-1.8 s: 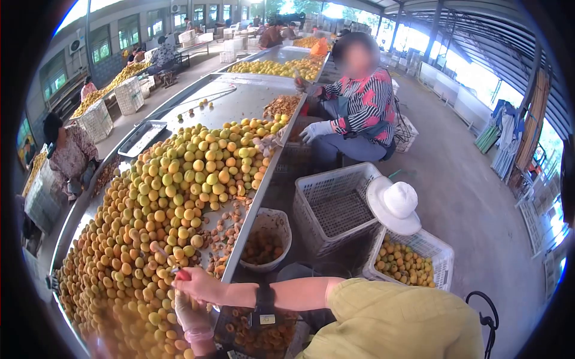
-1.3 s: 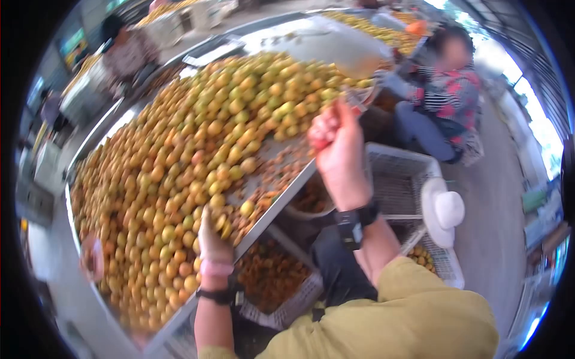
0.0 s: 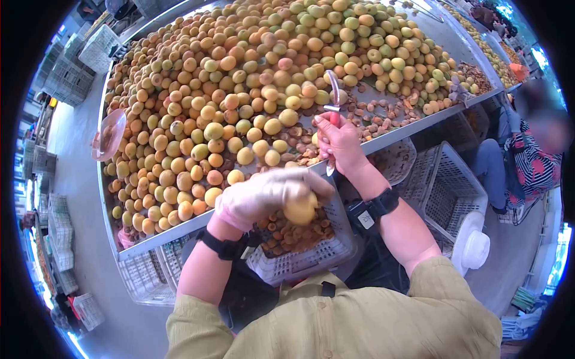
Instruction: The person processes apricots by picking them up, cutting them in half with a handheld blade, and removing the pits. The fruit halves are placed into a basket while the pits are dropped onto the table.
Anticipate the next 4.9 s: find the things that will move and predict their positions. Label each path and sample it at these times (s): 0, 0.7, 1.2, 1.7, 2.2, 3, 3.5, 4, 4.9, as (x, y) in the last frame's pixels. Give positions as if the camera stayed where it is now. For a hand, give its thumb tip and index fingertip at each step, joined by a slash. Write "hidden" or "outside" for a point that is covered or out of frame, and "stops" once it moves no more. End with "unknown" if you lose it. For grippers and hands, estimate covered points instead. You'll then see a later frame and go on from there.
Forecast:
red-handled curved knife: (333, 109) (326, 111) (321, 111) (321, 111) (322, 110) (349, 93) (334, 96) (293, 125) (310, 108)
left hand: (302, 187)/(321, 187) (267, 133)/(286, 135) (278, 131)/(294, 132) (283, 133)/(295, 133) (282, 131)/(295, 132) (276, 128)/(288, 130) (275, 131)/(291, 131) (258, 129)/(276, 118) (271, 111)/(283, 108)
right hand: (319, 119)/(318, 123) (313, 120)/(316, 123) (306, 122)/(311, 123) (307, 121)/(311, 124) (308, 119)/(311, 122) (343, 96)/(345, 89) (335, 107)/(338, 101) (283, 134)/(289, 114) (308, 108)/(302, 117)

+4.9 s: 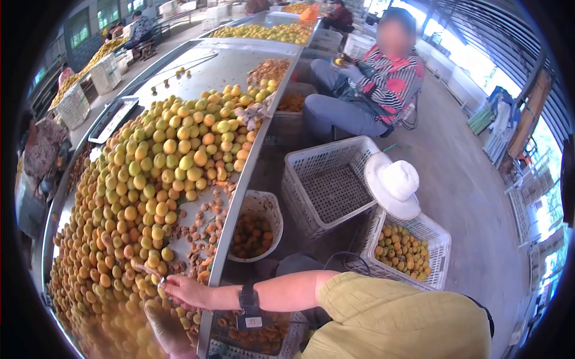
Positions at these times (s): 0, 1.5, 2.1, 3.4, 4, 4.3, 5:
red-handled curved knife: (162, 281) (163, 305) (162, 312) (159, 296) (161, 320) (164, 322) (160, 313)
yellow-green apricot: hidden (142, 318) (139, 317) (149, 303) (141, 334) (138, 337) (136, 323)
left hand: (147, 308)/(151, 295) (152, 321)/(134, 307) (139, 322)/(140, 308) (151, 313)/(145, 294) (120, 337)/(134, 328) (117, 339)/(129, 328) (135, 329)/(132, 312)
right hand: (160, 284)/(165, 290) (168, 315)/(175, 306) (163, 320)/(166, 311) (159, 310)/(150, 291) (162, 329)/(174, 321) (167, 332)/(176, 322) (161, 323)/(169, 317)

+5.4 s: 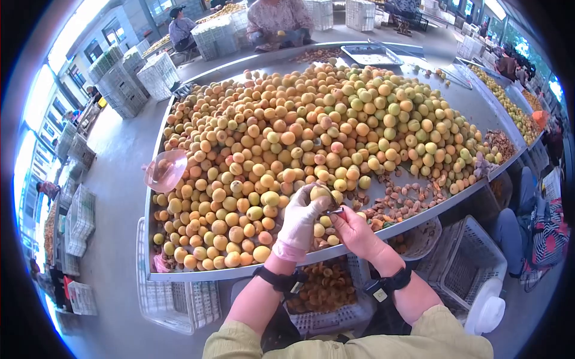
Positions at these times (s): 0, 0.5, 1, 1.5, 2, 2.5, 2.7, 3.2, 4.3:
red-handled curved knife: (336, 211) (330, 208) (324, 214) (361, 186) (331, 203) (335, 198) (338, 198) (337, 195) (319, 200)
yellow-green apricot: (320, 196) (324, 196) (309, 196) (320, 191) (315, 199) (324, 199) hidden hidden (306, 212)
left hand: (326, 199)/(322, 187) (320, 193)/(333, 190) (304, 192)/(319, 190) (318, 190)/(317, 178) (307, 195)/(318, 194) (326, 194)/(329, 196) (330, 194)/(332, 204) (332, 190)/(335, 196) (322, 214)/(314, 226)
right hand: (330, 217)/(331, 222) (331, 216)/(338, 214) (323, 224)/(329, 222) (355, 191)/(347, 194) (324, 208)/(332, 198) (335, 200)/(323, 202) (336, 197)/(321, 202) (335, 198)/(333, 201) (321, 205)/(302, 215)

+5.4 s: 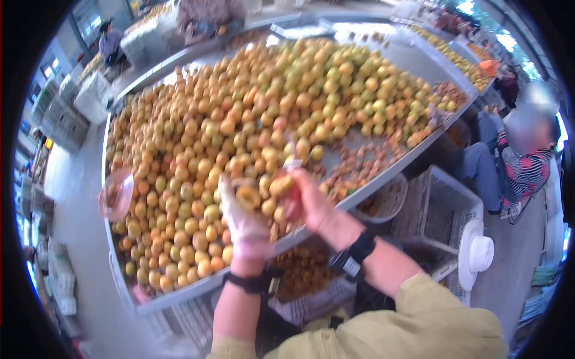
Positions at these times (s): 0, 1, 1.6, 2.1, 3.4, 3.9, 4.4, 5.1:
red-handled curved knife: (293, 168) (337, 152) (454, 330) (372, 275) (332, 152) (353, 133) (314, 156) (341, 146)
yellow-green apricot: (251, 196) (281, 191) (295, 226) (254, 209) (285, 190) (300, 188) stops
left hand: (252, 191)/(237, 176) (273, 173)/(288, 178) (292, 211)/(301, 205) (245, 195)/(256, 188) (277, 173)/(285, 174) (289, 167)/(305, 175) (303, 183)/(307, 174) (304, 181)/(307, 183)
right hand: (290, 171)/(278, 176) (323, 159)/(320, 159) (442, 341)/(438, 344) (359, 290)/(356, 287) (320, 150)/(316, 159) (345, 125)/(339, 150) (302, 150)/(302, 156) (336, 138)/(327, 157)

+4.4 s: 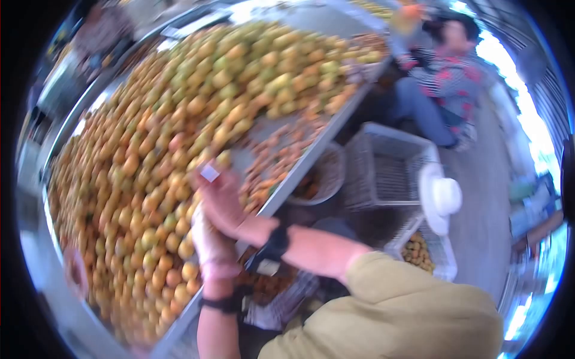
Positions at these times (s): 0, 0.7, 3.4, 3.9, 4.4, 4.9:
red-handled curved knife: (209, 174) (238, 149) (201, 182) (270, 117) (294, 109) (304, 106)
yellow-green apricot: (210, 213) (211, 212) (176, 214) (199, 217) (235, 237) hidden
left hand: (211, 205)/(214, 193) (209, 205)/(214, 204) (173, 206)/(172, 197) (191, 208)/(195, 196) (240, 227)/(239, 215) (265, 243)/(262, 238)
right hand: (192, 174)/(198, 178) (229, 143)/(227, 167) (195, 196)/(202, 181) (252, 119)/(255, 133) (276, 108)/(278, 119) (286, 106)/(289, 117)

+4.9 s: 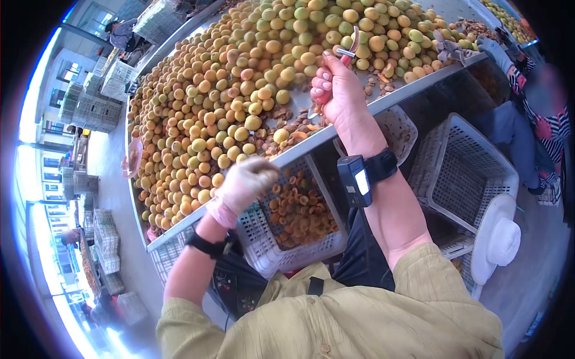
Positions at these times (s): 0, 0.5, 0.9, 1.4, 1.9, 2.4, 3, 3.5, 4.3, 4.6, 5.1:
red-handled curved knife: (346, 56) (339, 57) (332, 59) (304, 60) (228, 133) (220, 133) (224, 136) (219, 141) (223, 140) (234, 138) (224, 144)
small yellow apricot: (281, 136) (281, 136) (282, 134) (258, 119) (205, 132) (194, 135) (201, 134) (198, 131) (206, 133) (210, 135) (211, 132)
left hand: (274, 175)/(277, 171) (282, 216)/(274, 205) (280, 131)/(275, 126) (248, 117)/(258, 105) (198, 136)/(203, 122) (193, 138)/(191, 124) (197, 140)/(200, 124) (181, 135)/(198, 120) (193, 133)/(211, 121) (202, 134)/(214, 123) (197, 133)/(214, 122)
right hand: (325, 52)/(327, 63) (318, 56)/(320, 67) (312, 58)/(315, 68) (287, 65)/(293, 76) (222, 139)/(242, 143) (213, 143)/(235, 144) (217, 146)/(237, 146) (212, 148)/(226, 153) (216, 147)/(230, 154) (225, 144)/(239, 149) (217, 149)/(228, 153)

